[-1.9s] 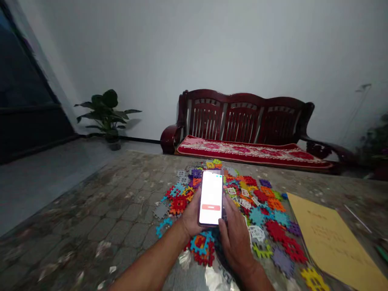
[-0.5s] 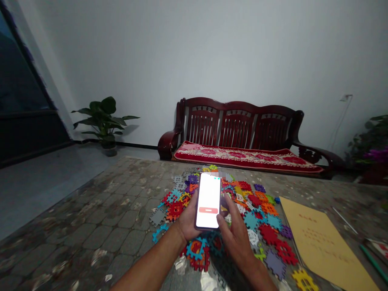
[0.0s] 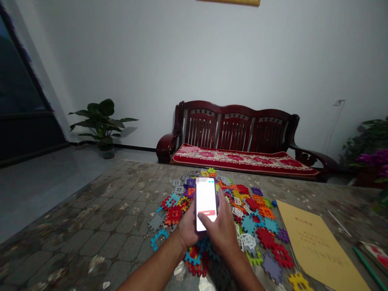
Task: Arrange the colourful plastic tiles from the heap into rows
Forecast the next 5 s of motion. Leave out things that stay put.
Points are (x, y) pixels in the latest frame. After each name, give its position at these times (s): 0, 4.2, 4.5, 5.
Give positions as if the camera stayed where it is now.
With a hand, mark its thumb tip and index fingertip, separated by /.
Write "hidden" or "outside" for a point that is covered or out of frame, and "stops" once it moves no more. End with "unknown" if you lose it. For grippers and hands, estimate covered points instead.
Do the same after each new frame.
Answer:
left hand: (201, 197)/(215, 197) (184, 269)/(188, 234) (187, 258)/(192, 227) (185, 216)/(187, 199)
right hand: (203, 211)/(218, 189) outside/(342, 288) (283, 240)/(279, 226) (279, 221)/(275, 212)

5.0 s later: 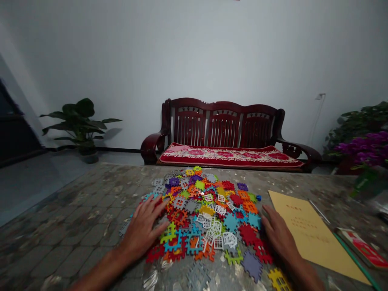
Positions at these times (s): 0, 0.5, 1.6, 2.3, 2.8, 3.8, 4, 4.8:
heap of colourful plastic tiles: (203, 214) (199, 215) (199, 204) (197, 208) (196, 215) (199, 223) (198, 223) (193, 213)
left hand: (166, 220)/(169, 201) (176, 180)/(170, 177) (201, 174)/(200, 173) (201, 177)/(200, 174) (203, 174)/(201, 178) outside/(188, 246) outside/(188, 249) (182, 208)/(190, 197)
right hand: (264, 216)/(261, 207) (243, 190)/(245, 192) (226, 183)/(226, 182) (221, 178)/(218, 177) (211, 180)/(206, 180) outside/(185, 242) outside/(189, 245) (208, 217)/(199, 194)

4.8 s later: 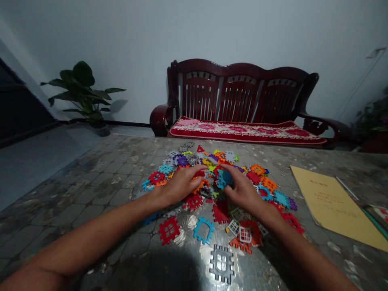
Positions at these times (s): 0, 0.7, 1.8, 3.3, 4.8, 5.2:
heap of colourful plastic tiles: (213, 183) (217, 188) (216, 187) (214, 187) (204, 185) (206, 191)
left hand: (201, 178)/(208, 168) (220, 284)/(228, 239) (206, 193)/(211, 189) (213, 228)/(224, 214) (193, 143)/(193, 144) (198, 152)/(199, 148)
right hand: (228, 187)/(218, 165) (226, 238)/(222, 206) (232, 196)/(222, 186) (225, 208)/(216, 198) (225, 152)/(223, 153) (243, 156)/(238, 154)

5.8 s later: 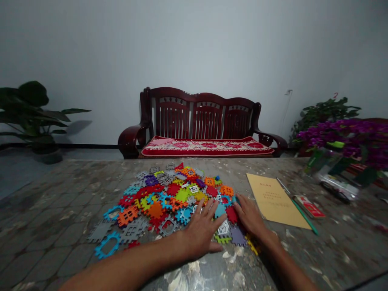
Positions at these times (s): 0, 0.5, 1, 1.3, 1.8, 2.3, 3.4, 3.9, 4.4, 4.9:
heap of colourful plastic tiles: (177, 204) (177, 202) (175, 201) (178, 202) (172, 205) (182, 205) (177, 202) (185, 202) stops
left hand: (224, 254)/(226, 216) (223, 232)/(227, 222) (205, 193)/(211, 191) (181, 181)/(185, 169) (133, 235)/(133, 201) (132, 239)/(134, 214) (145, 195)/(148, 188) (109, 263)/(123, 223) (110, 255)/(118, 224) (120, 248)/(126, 224)
right hand: (234, 203)/(235, 195) (231, 195)/(228, 193) (217, 181)/(216, 178) (201, 176)/(200, 171) (199, 191)/(197, 183) (156, 245)/(153, 230) (170, 193)/(162, 182) (118, 272)/(128, 224) (131, 242)/(123, 231) (157, 198)/(152, 187)

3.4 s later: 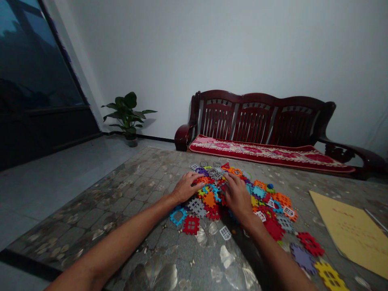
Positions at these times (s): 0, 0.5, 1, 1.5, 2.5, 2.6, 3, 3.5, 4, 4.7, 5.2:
lime green frame tile: hidden hidden hidden hidden hidden hidden (270, 239) (270, 239) (270, 239) (270, 239) (277, 290)
left hand: (203, 184)/(204, 178) (178, 227)/(185, 201) (179, 221)/(182, 200) (185, 219)/(188, 203) (229, 214)/(234, 204) (238, 242)/(246, 226) (243, 247)/(251, 223) (245, 237)/(255, 233) (251, 237)/(256, 238) (225, 186)/(229, 188) (228, 261)/(238, 238)
right hand: (225, 188)/(218, 176) (185, 237)/(190, 203) (193, 218)/(186, 207) (213, 189)/(209, 178) (273, 234)/(269, 213) (272, 235)/(268, 213) (265, 229)/(263, 203) (262, 226)/(264, 214) (261, 218)/(258, 203) (236, 180)/(236, 176) (266, 270)/(253, 232)

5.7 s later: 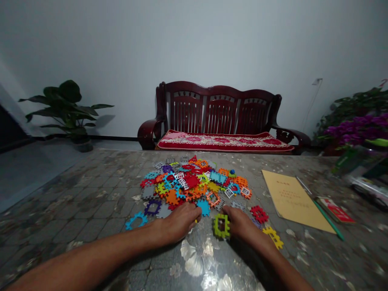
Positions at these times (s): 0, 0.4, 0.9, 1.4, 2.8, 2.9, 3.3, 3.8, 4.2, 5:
heap of colourful plastic tiles: (194, 188) (194, 188) (194, 190) (193, 189) (191, 188) (191, 188) (191, 192) stops
lime green frame tile: (222, 226) (217, 222) (218, 221) (220, 201) hidden hidden hidden hidden hidden hidden
left hand: (195, 223)/(197, 224) (200, 213)/(201, 215) (201, 209)/(205, 210) (199, 202)/(201, 204) (186, 220)/(201, 204) (180, 209)/(192, 194) (149, 165)/(152, 164) (161, 164)/(165, 163) (158, 163)/(164, 165) (150, 163)/(152, 166)
right hand: (225, 225)/(222, 221) (224, 229)/(220, 210) (221, 233)/(221, 220) (217, 209)/(218, 201) (232, 191)/(231, 182) (237, 185)/(233, 181) (233, 166)/(231, 163) (223, 173)/(220, 171) (225, 175)/(223, 172) (223, 170)/(221, 174)

